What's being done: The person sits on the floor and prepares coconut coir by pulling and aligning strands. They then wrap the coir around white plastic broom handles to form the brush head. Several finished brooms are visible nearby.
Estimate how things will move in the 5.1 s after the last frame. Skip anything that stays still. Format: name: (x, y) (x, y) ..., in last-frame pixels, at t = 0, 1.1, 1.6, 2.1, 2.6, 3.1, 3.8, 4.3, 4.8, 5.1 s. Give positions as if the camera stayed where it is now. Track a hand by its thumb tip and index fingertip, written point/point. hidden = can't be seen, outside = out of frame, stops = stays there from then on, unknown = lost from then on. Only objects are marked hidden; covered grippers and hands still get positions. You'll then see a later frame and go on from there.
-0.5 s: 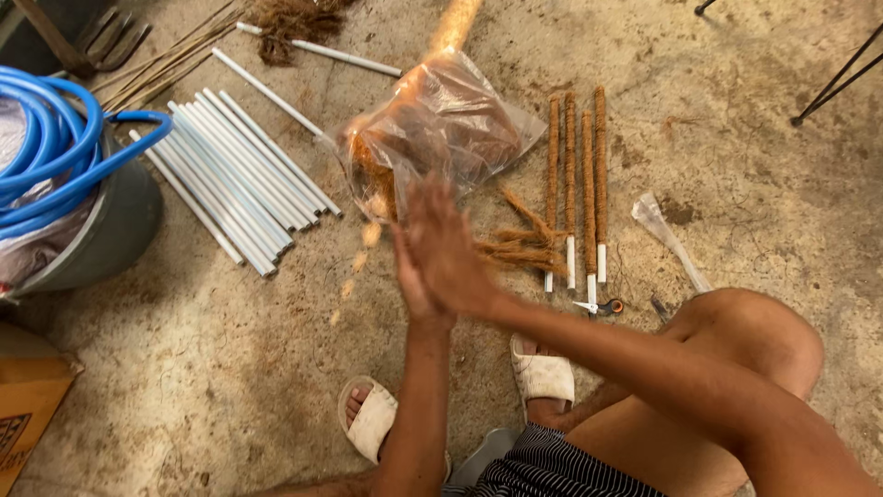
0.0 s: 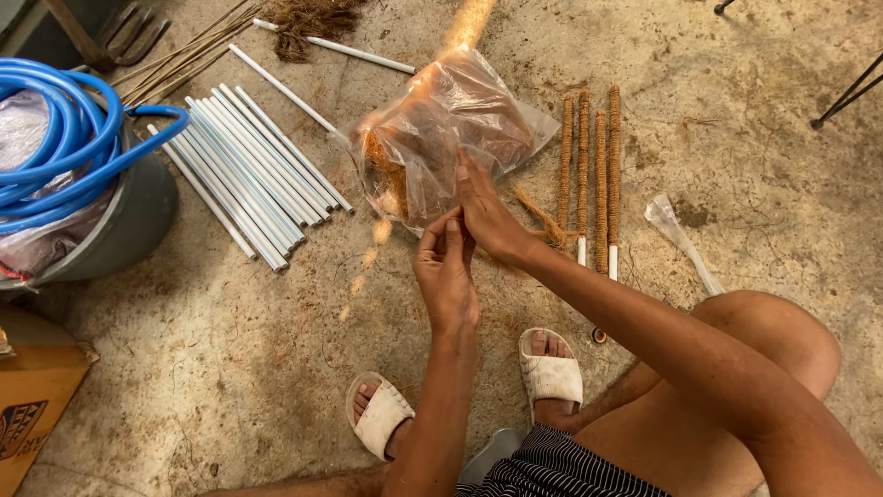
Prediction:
rolled coir strand: hidden hidden hidden (471, 249) (487, 268) hidden hidden hidden (501, 276) (499, 268)
left hand: (455, 225)/(459, 213) (467, 218)/(482, 195) (484, 228)/(493, 220) (462, 216)/(482, 224) (448, 217)/(461, 207) (462, 241)/(467, 205) (417, 258)/(439, 210) (424, 244)/(447, 205) (422, 241)/(427, 192) (431, 236)/(460, 203)
right hand: (464, 183)/(461, 151) (475, 255)/(479, 252) (480, 219)/(481, 218) (489, 207)/(486, 212) (473, 227)/(464, 225) (462, 213)/(450, 178) (423, 233)/(413, 185) (438, 211)/(423, 163) (426, 270)/(399, 217) (442, 208)/(434, 155)

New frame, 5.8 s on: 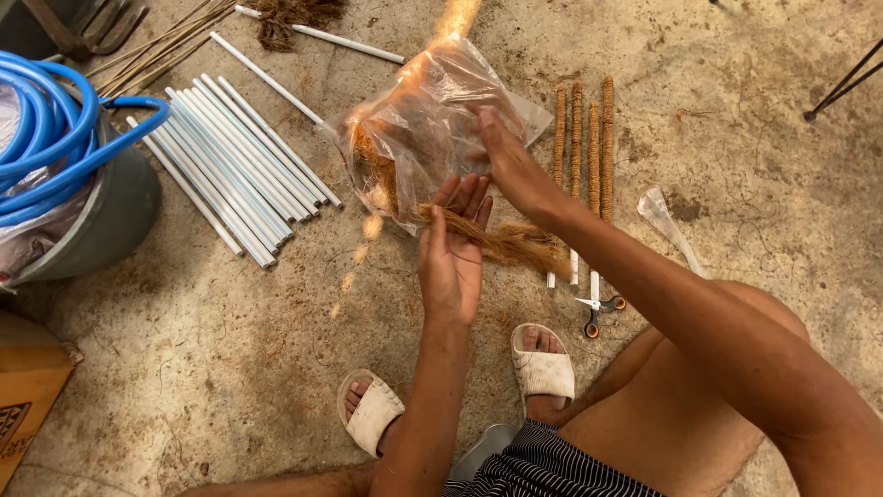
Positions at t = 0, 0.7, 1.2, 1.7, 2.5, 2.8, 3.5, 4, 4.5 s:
rolled coir strand: (488, 239) (500, 244) (518, 243) stops
small tuft of loose coir fibers: hidden hidden hidden hidden hidden (432, 352) (376, 334) stops
left hand: (437, 204)/(455, 177) (412, 214)/(401, 182) (344, 197)/(352, 185) unknown
right hand: (482, 134)/(461, 120) (477, 198)/(467, 225) (497, 234)/(495, 215) (342, 343)/(317, 325) (446, 345)/(414, 330) (456, 321)/(453, 292) (428, 347)/(416, 318) (405, 289)/(398, 289) (377, 263)/(381, 265)

